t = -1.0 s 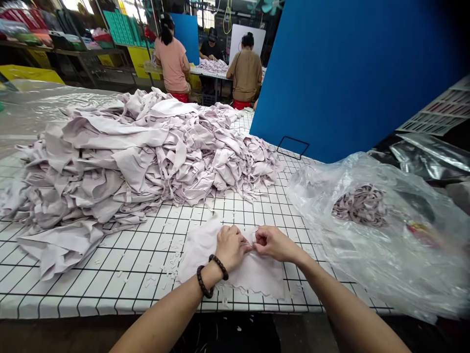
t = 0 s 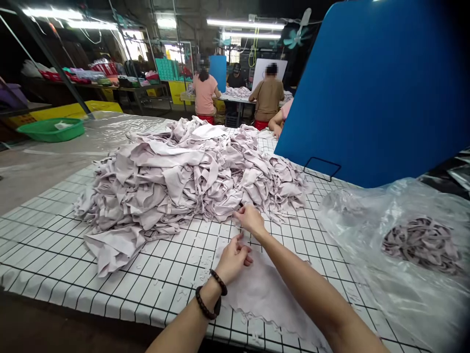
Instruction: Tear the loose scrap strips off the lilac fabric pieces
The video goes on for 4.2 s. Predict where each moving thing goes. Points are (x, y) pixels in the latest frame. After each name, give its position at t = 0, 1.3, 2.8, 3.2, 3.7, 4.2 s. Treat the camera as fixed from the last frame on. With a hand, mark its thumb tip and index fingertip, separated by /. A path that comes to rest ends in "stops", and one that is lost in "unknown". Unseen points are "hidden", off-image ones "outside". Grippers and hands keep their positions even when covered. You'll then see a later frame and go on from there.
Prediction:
left hand: (247, 247)/(244, 235) (248, 244)/(243, 236) (248, 244)/(243, 235) (248, 231)/(258, 236) (251, 227)/(255, 228) (254, 239)/(251, 244)
right hand: (235, 214)/(240, 215) (278, 208)/(274, 209) (284, 218)/(283, 220) (255, 238)/(251, 236) (252, 243)/(253, 245) (251, 231)/(255, 236)

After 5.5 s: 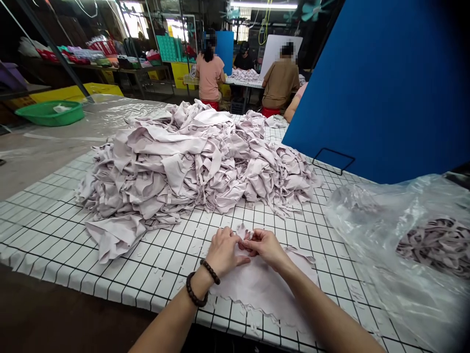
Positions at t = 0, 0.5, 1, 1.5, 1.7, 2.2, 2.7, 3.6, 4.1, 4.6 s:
lilac scalloped fabric piece with straps: hidden hidden hidden hidden hidden hidden hidden (260, 198) (276, 215) (279, 224)
left hand: (250, 260)/(242, 248) (250, 254)/(243, 252) (250, 255)/(242, 252) (251, 255)/(242, 253) (250, 256)/(242, 253) (249, 257)/(244, 248) (247, 256)/(250, 238) (234, 223)/(231, 213) (250, 217)/(250, 213) (265, 237)/(265, 214)
right hand: (242, 241)/(247, 242) (246, 248)/(250, 249) (246, 248)/(250, 252) (250, 250)/(253, 254) (252, 252)/(259, 253) (245, 229)/(251, 230) (242, 205)/(250, 209) (298, 177)/(300, 178) (310, 206)/(310, 206) (312, 214)/(312, 214)

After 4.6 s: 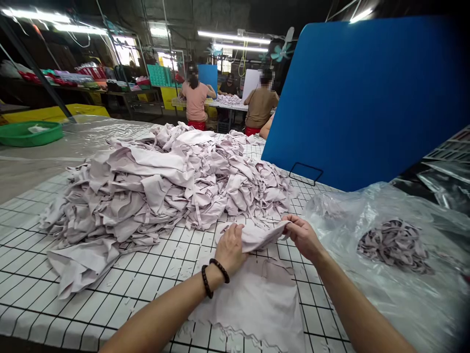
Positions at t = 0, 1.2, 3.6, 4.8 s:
lilac scalloped fabric piece with straps: (257, 236) (251, 222) (253, 231) (279, 219)
left hand: (246, 250)/(245, 227) (225, 202)/(230, 206) unknown
right hand: (284, 224)/(285, 224) (269, 209)/(269, 204) (264, 194)/(262, 198) (297, 172)/(296, 179)

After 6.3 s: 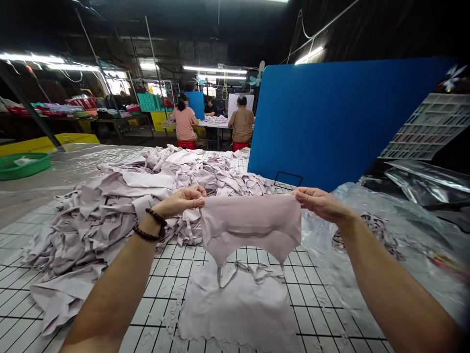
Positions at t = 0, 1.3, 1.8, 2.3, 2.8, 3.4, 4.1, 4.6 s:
lilac scalloped fabric piece with straps: (250, 225) (242, 222) (255, 223) (254, 198) (249, 172) (240, 293) (240, 309) (248, 306)
right hand: (296, 194)/(293, 202) (244, 193)/(242, 181) (247, 189)/(252, 185) (278, 172)/(279, 166) (286, 160)/(291, 159) (287, 312)/(287, 313) (298, 334)/(296, 334) (246, 235)/(245, 233)

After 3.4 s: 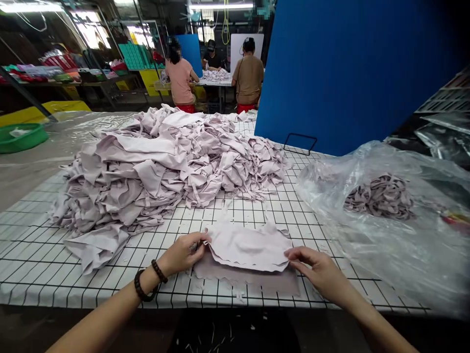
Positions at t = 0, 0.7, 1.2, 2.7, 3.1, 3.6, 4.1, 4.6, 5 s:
lilac scalloped fabric piece with straps: (247, 246) (247, 259) (253, 256) (251, 253) (252, 253) (252, 254) stops
left hand: (203, 246)/(211, 241) (196, 269)/(209, 262) (255, 218)/(259, 213) (246, 198)/(246, 198) (245, 199)/(248, 198) (244, 198)/(247, 197) (243, 199)/(249, 199) (239, 193)/(239, 200) (248, 193)/(254, 202)
right hand: (291, 260)/(290, 261) (300, 276)/(297, 276) (251, 198)/(251, 197) (247, 203)/(248, 206) (249, 202)/(248, 204) (250, 201)/(249, 204) (250, 202)/(248, 204) (261, 193)/(262, 192) (258, 202)/(251, 197)

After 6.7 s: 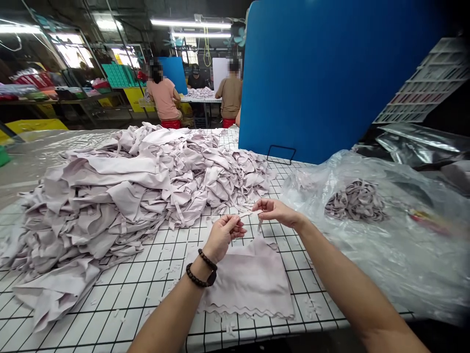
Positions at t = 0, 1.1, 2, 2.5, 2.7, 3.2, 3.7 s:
lilac scalloped fabric piece with straps: (248, 279) (241, 280) stops
left hand: (240, 216)/(238, 221) (255, 263)/(247, 253) (255, 260)/(248, 259) (254, 263)/(249, 260) (253, 262)/(249, 260) (252, 261)/(248, 261) (254, 267)/(244, 252)
right hand: (259, 216)/(254, 211) (255, 243)/(256, 247) (253, 254)/(255, 259) (254, 254)/(254, 259) (254, 254)/(255, 258) (257, 261)/(256, 260) (259, 229)/(250, 233)

